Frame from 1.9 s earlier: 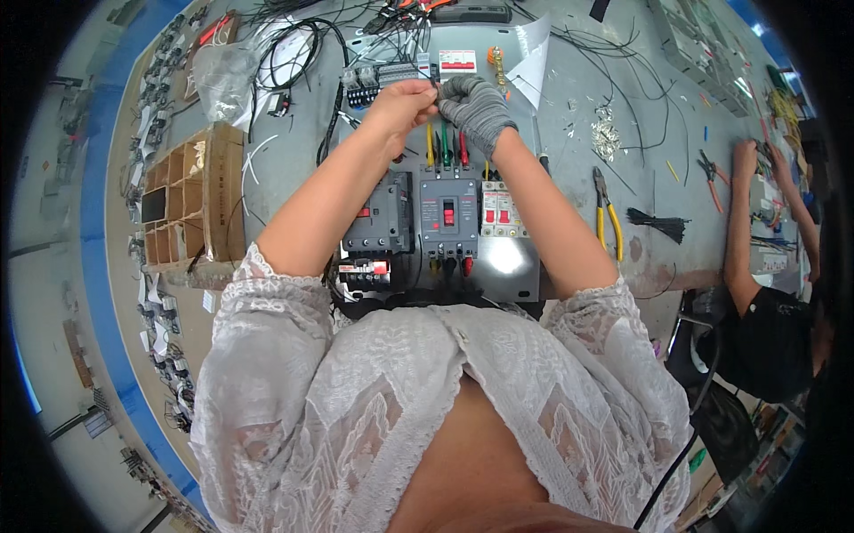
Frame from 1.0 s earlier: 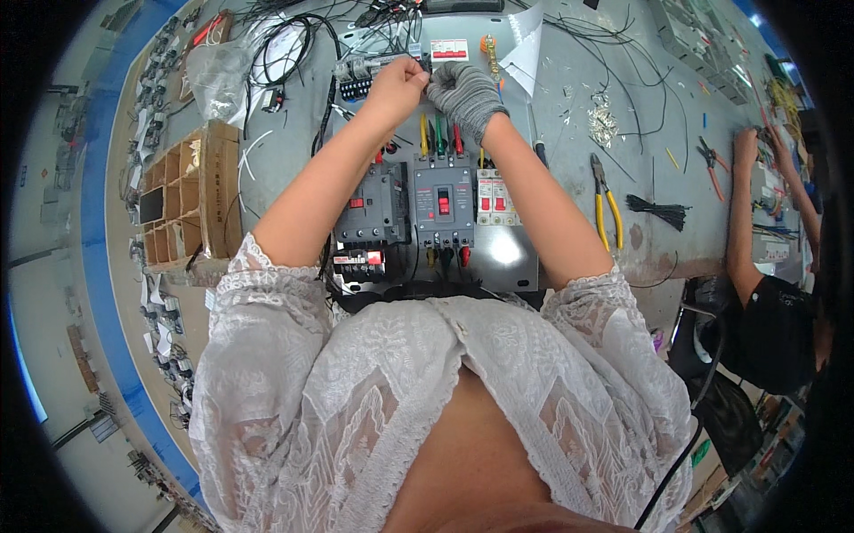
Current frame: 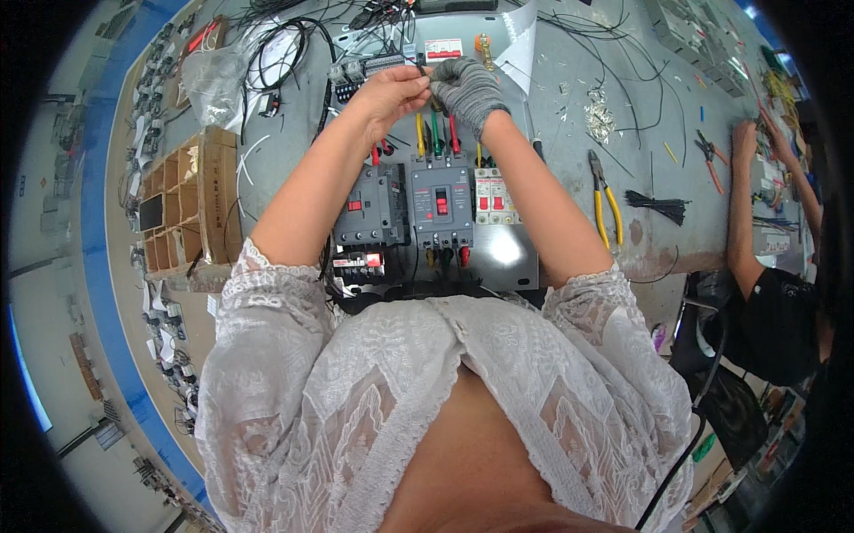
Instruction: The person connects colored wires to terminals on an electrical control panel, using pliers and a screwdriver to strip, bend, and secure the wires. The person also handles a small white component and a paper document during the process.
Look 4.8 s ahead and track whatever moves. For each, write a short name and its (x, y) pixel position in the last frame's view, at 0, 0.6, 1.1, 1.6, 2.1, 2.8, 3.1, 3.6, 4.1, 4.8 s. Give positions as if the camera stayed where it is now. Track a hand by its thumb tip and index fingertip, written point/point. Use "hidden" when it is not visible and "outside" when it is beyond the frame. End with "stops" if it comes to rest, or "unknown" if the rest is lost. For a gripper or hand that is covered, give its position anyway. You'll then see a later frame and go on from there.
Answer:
thin black wire: (434, 93) (432, 85) (432, 87) (433, 90) (430, 84) (430, 98) (431, 93) (480, 88) stops
left hand: (426, 77)/(428, 77) (430, 77)/(424, 84) (423, 73)/(432, 78) (427, 75)/(428, 79) (430, 77)/(425, 86) (413, 80)/(406, 83) (419, 85)/(408, 86) (413, 90)/(418, 85) (414, 84)/(418, 72) (416, 89)/(422, 84)
right hand: (431, 82)/(433, 78) (427, 84)/(436, 86) (429, 87)/(439, 85) (436, 86)/(438, 84) (422, 93)/(434, 90) (483, 92)/(480, 82) (495, 88)/(494, 75) (524, 90)/(518, 82) (531, 86)/(524, 75) (538, 86)/(526, 76)

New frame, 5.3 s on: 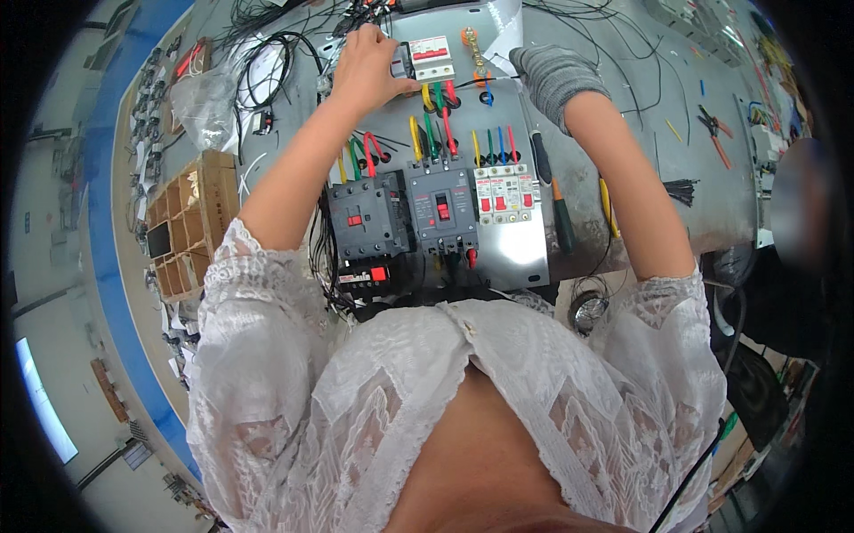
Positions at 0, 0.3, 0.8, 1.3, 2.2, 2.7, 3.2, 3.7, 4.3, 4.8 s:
thin black wire: (483, 80) (484, 77) (493, 71) (498, 74) (464, 87) (462, 85) (443, 85) (448, 83) (454, 83) (463, 83)
left hand: (409, 83)/(398, 45) (407, 69)/(408, 49) (412, 84)/(409, 53) (421, 87)/(408, 41) (427, 90)/(442, 40) (430, 83)/(451, 49) (425, 79)/(448, 47) (427, 81)/(447, 45) (420, 82)/(449, 47) (414, 83)/(443, 49)
right hand: (535, 70)/(525, 62) (535, 64)/(526, 56) (544, 51)/(536, 41) (554, 71)/(546, 60) (470, 90)/(473, 74) (474, 97)/(469, 86) (456, 107)/(448, 97) (458, 104)/(456, 93) (463, 100)/(465, 78) (483, 85)/(476, 77)

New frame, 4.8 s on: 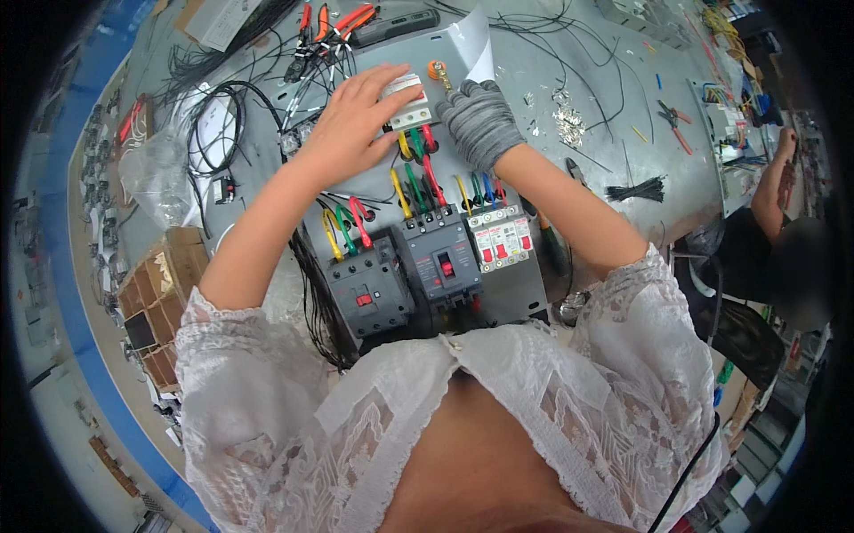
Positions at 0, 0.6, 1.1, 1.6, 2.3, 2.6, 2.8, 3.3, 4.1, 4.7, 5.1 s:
thin black wire: (435, 120) (450, 119) (466, 114) (427, 136) (426, 125) (430, 128) (431, 127) (426, 125) (419, 127) (415, 138) (438, 125)
left hand: (390, 131)/(420, 92) (385, 167)/(384, 154) (383, 155)/(384, 136) (380, 125)/(372, 94) (388, 127)/(390, 103) (397, 146)/(412, 133) (393, 151)/(416, 131) (379, 143)/(414, 130) (380, 161)/(400, 141) (387, 171)/(390, 144) (399, 170)/(395, 136)
right hand: (456, 120)/(447, 112) (450, 161)/(447, 151) (438, 144)/(437, 135) (436, 147)/(430, 130) (432, 125)/(437, 102) (447, 135)/(444, 120) (442, 134)/(440, 120) (435, 129)/(431, 117) (441, 114)/(426, 106) (453, 138)/(429, 134) (422, 146)/(442, 137)

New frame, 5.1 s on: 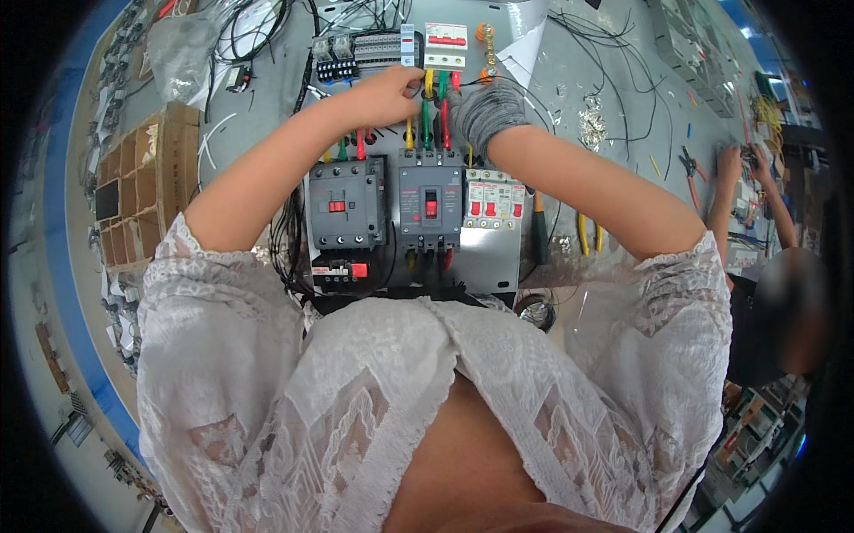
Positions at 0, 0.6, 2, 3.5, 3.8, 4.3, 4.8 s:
thin black wire: (470, 83) (460, 83) (465, 74) (476, 83) (488, 90) (457, 81) (458, 80)
left hand: (417, 107)/(425, 78) (416, 119)/(429, 79) (435, 94)/(445, 76) (451, 96)/(458, 89) (470, 100)/(476, 89) (444, 80)/(445, 71) (444, 76)/(445, 69)
right hand: (447, 97)/(468, 98) (506, 93)/(472, 86) (490, 89)/(477, 73) (493, 86)/(488, 77) (486, 85)/(487, 76) (461, 90)/(473, 87) (466, 77)/(467, 65)

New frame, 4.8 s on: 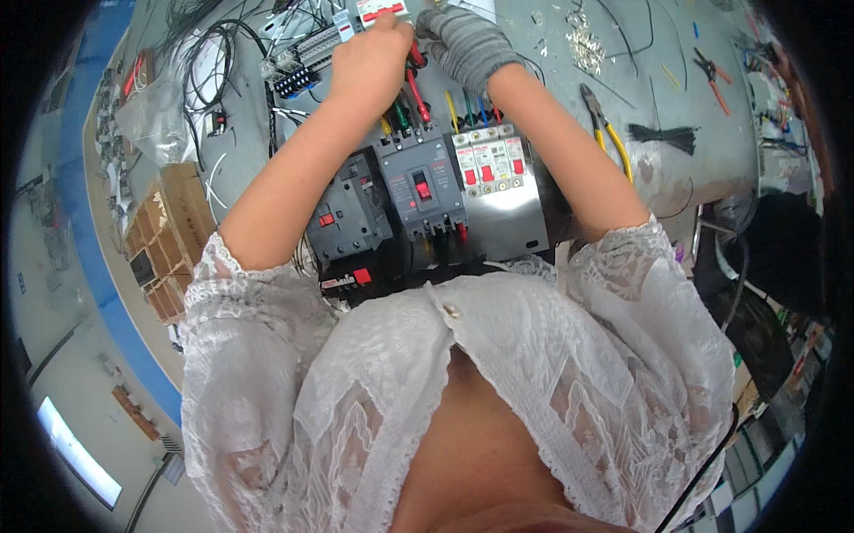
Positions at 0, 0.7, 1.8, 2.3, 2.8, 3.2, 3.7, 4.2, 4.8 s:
thin black wire: (419, 45) (408, 48) (408, 53) (413, 37) (406, 36) (417, 38) (422, 38) (434, 40) (439, 38)
left hand: (400, 48)/(399, 40) (407, 79)/(404, 51) (409, 86)/(400, 61) (408, 83)/(401, 62) (381, 52)/(393, 45) (378, 58)/(385, 48) (385, 50)/(393, 45) (396, 38)/(403, 24) (419, 36)/(423, 30)
right hand: (427, 39)/(423, 27) (421, 41)/(409, 32) (402, 32)/(395, 22) (430, 31)/(419, 9) (439, 38)/(428, 18) (451, 41)/(438, 21) (453, 40)/(441, 34) (462, 35)/(448, 25) (454, 30)/(444, 19)

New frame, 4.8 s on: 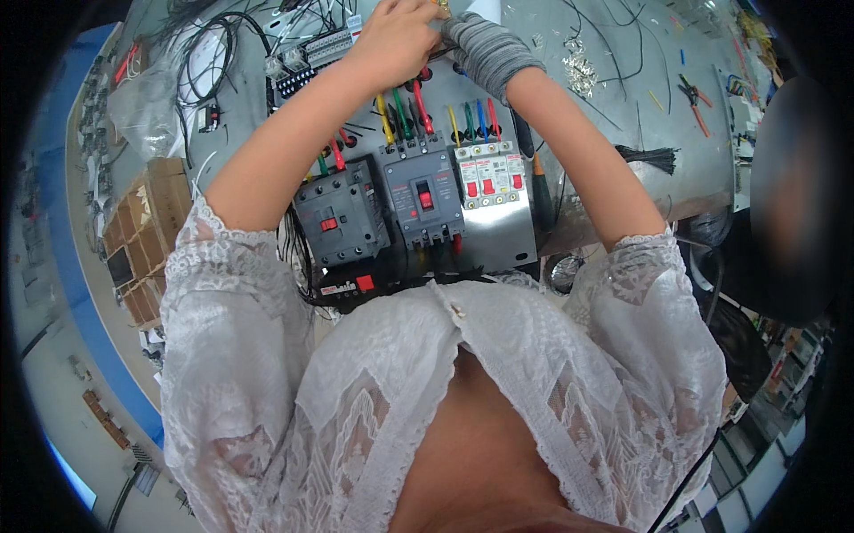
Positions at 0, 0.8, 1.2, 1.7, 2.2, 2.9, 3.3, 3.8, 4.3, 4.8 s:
left hand: (425, 49)/(429, 43) (427, 47)/(426, 39) (440, 34)/(437, 25) (434, 57)/(450, 16) (435, 55)/(437, 36) (441, 54)/(442, 42) (439, 55)/(439, 43) (442, 51)/(442, 41) (442, 54)/(443, 45) (356, 51)/(370, 42)

